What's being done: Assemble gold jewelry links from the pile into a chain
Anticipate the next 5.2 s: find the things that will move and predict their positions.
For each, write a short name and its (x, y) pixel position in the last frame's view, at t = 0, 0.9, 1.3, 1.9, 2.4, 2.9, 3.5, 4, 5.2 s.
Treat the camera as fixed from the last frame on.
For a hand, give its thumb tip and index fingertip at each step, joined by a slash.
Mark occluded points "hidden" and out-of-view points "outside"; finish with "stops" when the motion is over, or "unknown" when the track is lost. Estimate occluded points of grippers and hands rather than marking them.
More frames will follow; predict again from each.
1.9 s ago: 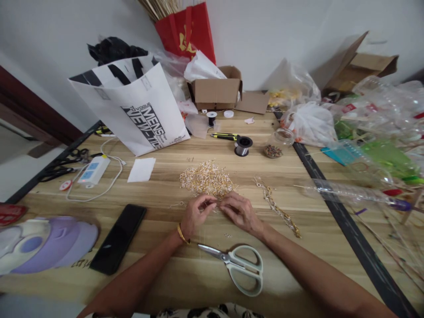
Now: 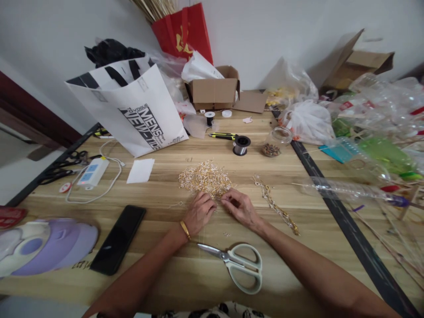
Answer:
short gold link chain: (220, 201) (221, 199) (220, 198) (223, 195) (226, 192) (225, 193) (225, 194) stops
left hand: (217, 208)/(216, 211) (216, 203)/(217, 207) (218, 198)/(214, 199) (216, 200)/(215, 199) (218, 208)/(220, 210) (217, 207)/(221, 209) (220, 208)/(223, 212) (220, 209)/(222, 213) (219, 198)/(222, 195)
right hand: (223, 201)/(222, 204) (223, 200)/(223, 203) (224, 201)/(224, 204) (227, 196)/(227, 199) (229, 193)/(230, 196) (227, 193)/(229, 197) (226, 196)/(227, 199) (225, 198)/(226, 200) (226, 199)/(225, 202)

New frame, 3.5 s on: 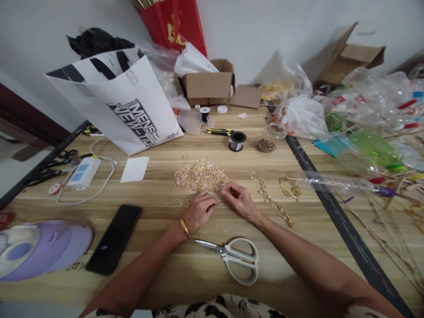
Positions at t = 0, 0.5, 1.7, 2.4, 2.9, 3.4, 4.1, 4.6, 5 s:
left hand: (216, 205)/(219, 208) (216, 205)/(218, 209) (215, 195)/(218, 192) (219, 196)/(219, 198) (217, 194)/(216, 198) (216, 197)/(217, 198) (214, 195)/(215, 197) (214, 190)/(215, 189) (209, 193)/(208, 194)

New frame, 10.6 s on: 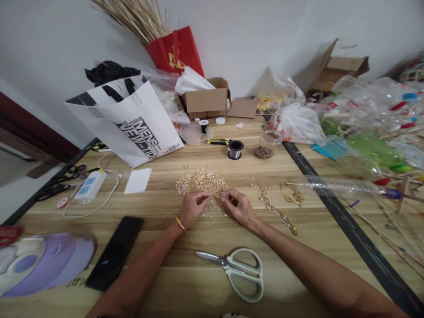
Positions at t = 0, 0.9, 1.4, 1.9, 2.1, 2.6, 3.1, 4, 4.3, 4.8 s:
left hand: (209, 198)/(212, 196) (207, 199)/(216, 198) (218, 199)/(218, 200) (214, 199)/(215, 200) (220, 201)/(218, 202) (213, 198)/(214, 200) (221, 199)/(220, 202) (213, 198)/(214, 198) (213, 199)/(212, 201) (212, 205)/(211, 209)

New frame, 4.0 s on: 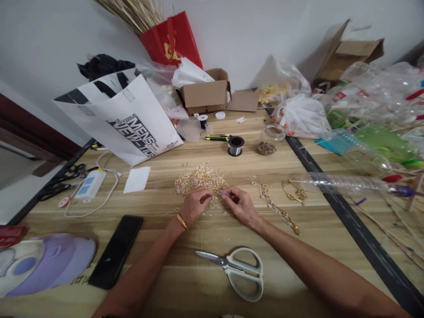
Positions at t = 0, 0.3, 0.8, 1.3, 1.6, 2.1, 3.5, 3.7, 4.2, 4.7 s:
left hand: (212, 197)/(213, 197) (212, 198)/(212, 200) (211, 204)/(210, 208) (200, 203)/(200, 207) (205, 201)/(204, 205) (217, 206)/(215, 209) (216, 198)/(217, 202) (216, 198)/(215, 201) (216, 198)/(217, 202) (224, 213)/(223, 215)

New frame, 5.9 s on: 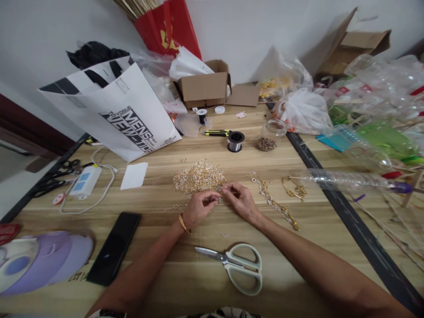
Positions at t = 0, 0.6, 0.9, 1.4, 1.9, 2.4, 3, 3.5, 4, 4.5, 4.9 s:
left hand: (217, 202)/(222, 198) (213, 198)/(218, 198) (216, 200)/(219, 199) (217, 198)/(217, 201) (217, 199)/(215, 202) (214, 195)/(215, 197) stops

